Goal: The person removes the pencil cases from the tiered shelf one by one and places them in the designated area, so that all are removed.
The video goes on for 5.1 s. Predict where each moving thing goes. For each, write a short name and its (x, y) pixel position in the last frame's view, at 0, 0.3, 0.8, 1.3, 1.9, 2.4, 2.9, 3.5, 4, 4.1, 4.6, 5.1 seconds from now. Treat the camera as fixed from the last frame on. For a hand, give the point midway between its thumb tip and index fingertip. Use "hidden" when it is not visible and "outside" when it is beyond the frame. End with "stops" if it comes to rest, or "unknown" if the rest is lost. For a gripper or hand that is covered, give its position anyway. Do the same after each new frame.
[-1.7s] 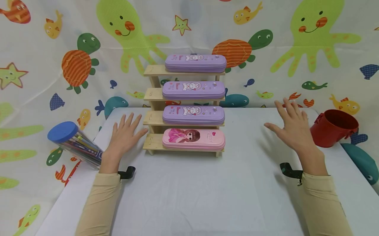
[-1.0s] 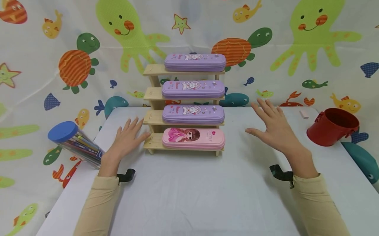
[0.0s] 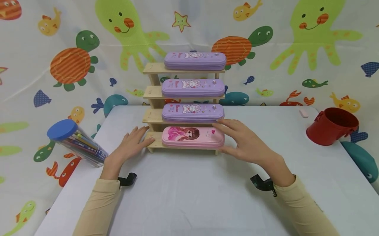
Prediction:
pink pencil case with girl picture: (193, 137) (193, 137) (193, 137) (193, 136) (193, 137) (195, 138) (197, 132) (225, 107) (251, 93) (256, 91) (256, 98) (246, 109)
right hand: (212, 138) (208, 142) (203, 144) (203, 143) (204, 143) (207, 144) (214, 139) (243, 119) (265, 107) (269, 106) (267, 110) (256, 118)

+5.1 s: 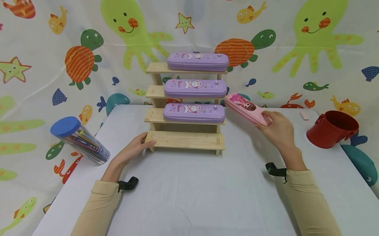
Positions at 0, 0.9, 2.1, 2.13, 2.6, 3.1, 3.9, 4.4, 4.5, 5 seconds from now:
pink pencil case with girl picture: (248, 110) (238, 119) (229, 123) (229, 123) (228, 122) (228, 119) stops
right hand: (258, 119) (246, 129) (233, 136) (232, 136) (228, 136) (233, 127) (221, 116) (212, 117) (211, 118) (206, 123)

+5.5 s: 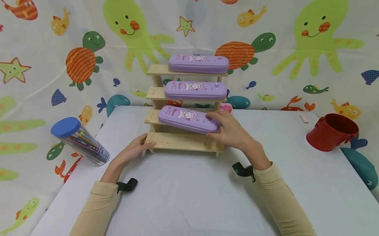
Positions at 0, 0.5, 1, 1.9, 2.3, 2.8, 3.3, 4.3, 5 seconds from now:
purple pencil case with bunny picture: (189, 119) (189, 120) (191, 118) (229, 92) (247, 88) (264, 90) (259, 104) (250, 121) (245, 123)
right hand: (204, 126) (202, 127) (206, 127) (246, 107) (262, 102) (276, 100) (268, 109) (256, 130) (248, 135)

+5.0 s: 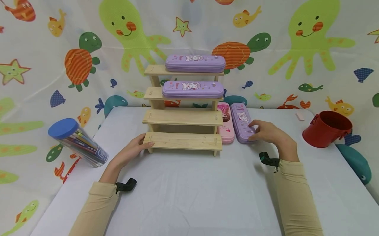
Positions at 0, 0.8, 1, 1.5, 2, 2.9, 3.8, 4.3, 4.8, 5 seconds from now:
purple pencil case with bunny picture: (192, 89) (192, 89) (192, 89) (192, 89) (192, 89) (193, 90) (189, 92) (189, 94) (197, 96) (204, 97)
right hand: (245, 133) (244, 128) (242, 124) (238, 116) (229, 109) (213, 91) (206, 94) (206, 97) (215, 101) (222, 102)

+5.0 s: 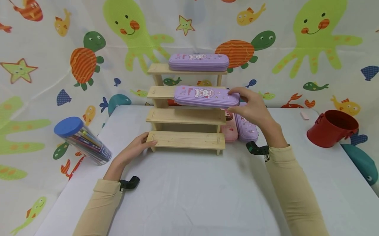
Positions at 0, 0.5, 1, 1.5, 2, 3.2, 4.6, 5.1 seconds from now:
purple pencil case with bunny picture: (207, 96) (227, 97) (251, 97) (267, 99) (274, 107) (268, 121) (258, 121) (258, 121)
right hand: (225, 101) (246, 103) (270, 104) (285, 108) (287, 114) (273, 134) (254, 115) (242, 98)

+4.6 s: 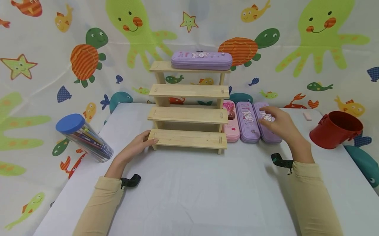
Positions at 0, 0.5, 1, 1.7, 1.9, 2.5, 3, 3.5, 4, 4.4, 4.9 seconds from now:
purple pencil case with bunny picture: (201, 60) (201, 60) (201, 60) (201, 60) (201, 60) (199, 61) (198, 62) (202, 65) (213, 67) (225, 69) (247, 72)
right hand: (257, 115) (245, 98) (237, 81) (231, 59) (225, 59) (219, 62) (217, 65) (220, 69) (231, 72) (244, 74) (267, 81)

